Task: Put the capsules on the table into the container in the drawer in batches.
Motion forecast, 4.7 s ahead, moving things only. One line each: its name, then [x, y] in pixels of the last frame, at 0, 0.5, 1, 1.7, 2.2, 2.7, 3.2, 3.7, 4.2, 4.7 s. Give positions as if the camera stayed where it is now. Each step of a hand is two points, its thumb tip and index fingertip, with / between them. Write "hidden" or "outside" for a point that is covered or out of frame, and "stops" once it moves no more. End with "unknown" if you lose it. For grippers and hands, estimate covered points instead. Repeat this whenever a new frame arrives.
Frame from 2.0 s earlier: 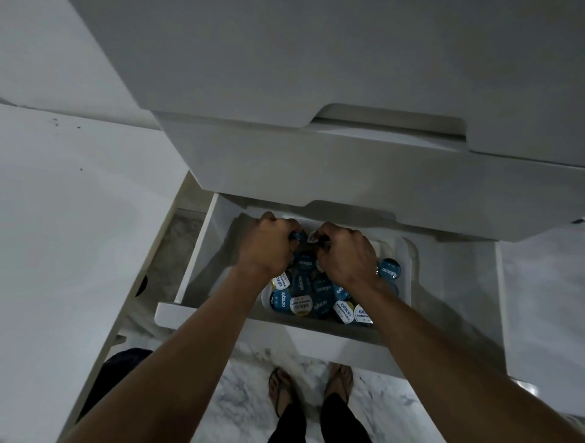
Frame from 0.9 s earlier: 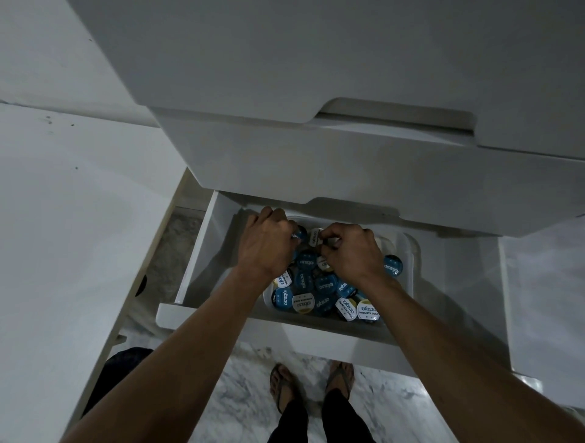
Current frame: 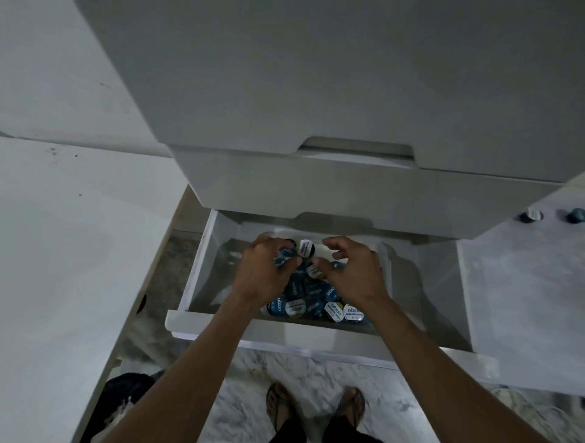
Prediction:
white-lidded coffee capsule: [532, 216] [532, 216] [532, 216] [532, 216] [537, 216] [562, 218] outside [440, 336] [335, 258] [320, 249]
blue-lidded coffee capsule: [576, 216] [576, 216] [576, 216] [576, 216] [571, 215] outside outside [517, 332] [384, 260] [345, 250]
left hand: [298, 256]/[295, 245] [457, 274]/[439, 253] outside [548, 223]/[533, 207] [548, 222]/[537, 213] [574, 225]/[564, 214] outside [455, 353]/[454, 339] [344, 268]/[335, 256] [327, 256]/[328, 245]
right hand: [316, 260]/[322, 242] [476, 285]/[482, 260] outside [583, 218]/[584, 208] [570, 220]/[572, 215] outside outside [513, 354]/[520, 334] [384, 271]/[383, 258] [350, 250]/[345, 240]

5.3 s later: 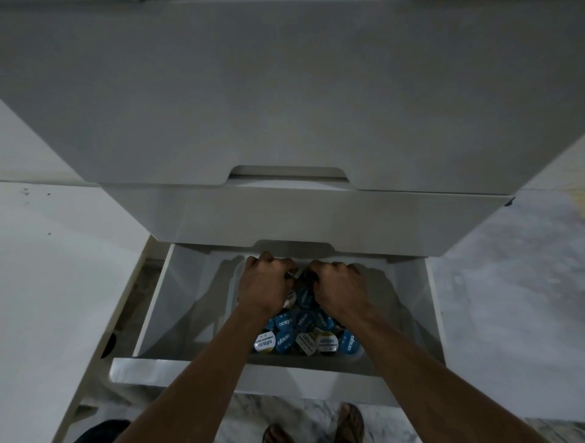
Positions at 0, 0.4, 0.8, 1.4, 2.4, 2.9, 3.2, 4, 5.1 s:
black capsule with blue lid: [478, 208] [478, 208] [478, 208] [478, 208] [478, 208] [478, 208] [478, 208] [482, 210] [498, 205]
left hand: [292, 273]/[298, 261] [295, 272]/[298, 265] [292, 277]/[291, 277] [294, 282]/[288, 277] outside [582, 217]/[556, 199] [517, 204]/[504, 185] [485, 212]/[483, 197] [506, 213]/[496, 201]
right hand: [319, 277]/[309, 268] [317, 277]/[312, 276] [317, 280]/[314, 274] [316, 281]/[318, 269] outside outside [545, 195]/[541, 181] [511, 203]/[500, 187] [518, 207]/[521, 199]

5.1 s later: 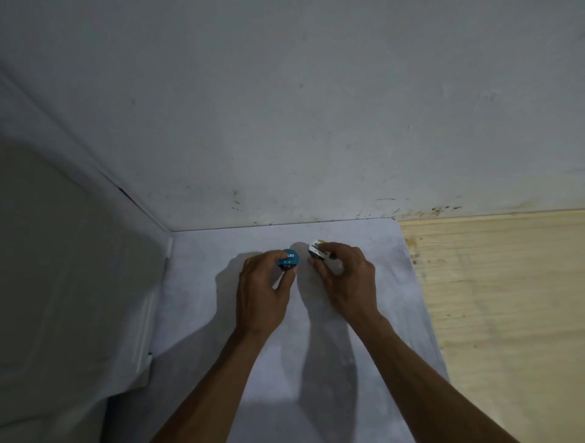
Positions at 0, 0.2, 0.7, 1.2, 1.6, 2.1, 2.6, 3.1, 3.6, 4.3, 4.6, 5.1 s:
black capsule with blue lid: [288, 259] [283, 261] outside hidden outside outside outside outside outside outside outside outside
dark green capsule with white lid: [318, 250] [319, 251] outside outside outside outside outside outside outside outside outside outside
left hand: [295, 271]/[284, 255] [290, 273]/[279, 255] outside outside outside outside outside outside outside outside outside outside
right hand: [312, 260]/[321, 246] [310, 263]/[319, 243] outside/[290, 440] outside outside outside outside outside outside outside outside outside

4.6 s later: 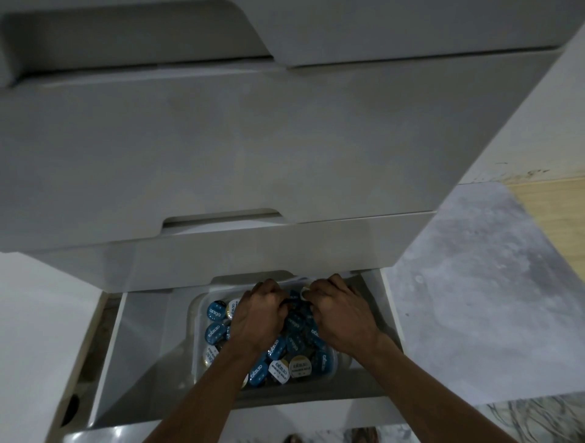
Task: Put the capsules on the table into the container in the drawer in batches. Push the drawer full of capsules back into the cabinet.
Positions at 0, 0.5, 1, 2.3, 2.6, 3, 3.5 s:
white plastic drawer: [250, 354] [250, 354] [250, 354] [260, 352] [260, 329] [263, 299] [262, 279]
left hand: [285, 301]/[290, 294] [285, 303]/[287, 296] [277, 342]/[272, 318] [223, 429]/[200, 383] [225, 378]/[189, 332] [226, 309]/[182, 272] [232, 276]/[186, 269]
right hand: [318, 317]/[305, 297] [314, 308]/[302, 293] [311, 342]/[305, 315] [294, 418]/[320, 367] [293, 367]/[320, 321] [289, 295]/[313, 259] [286, 266]/[314, 247]

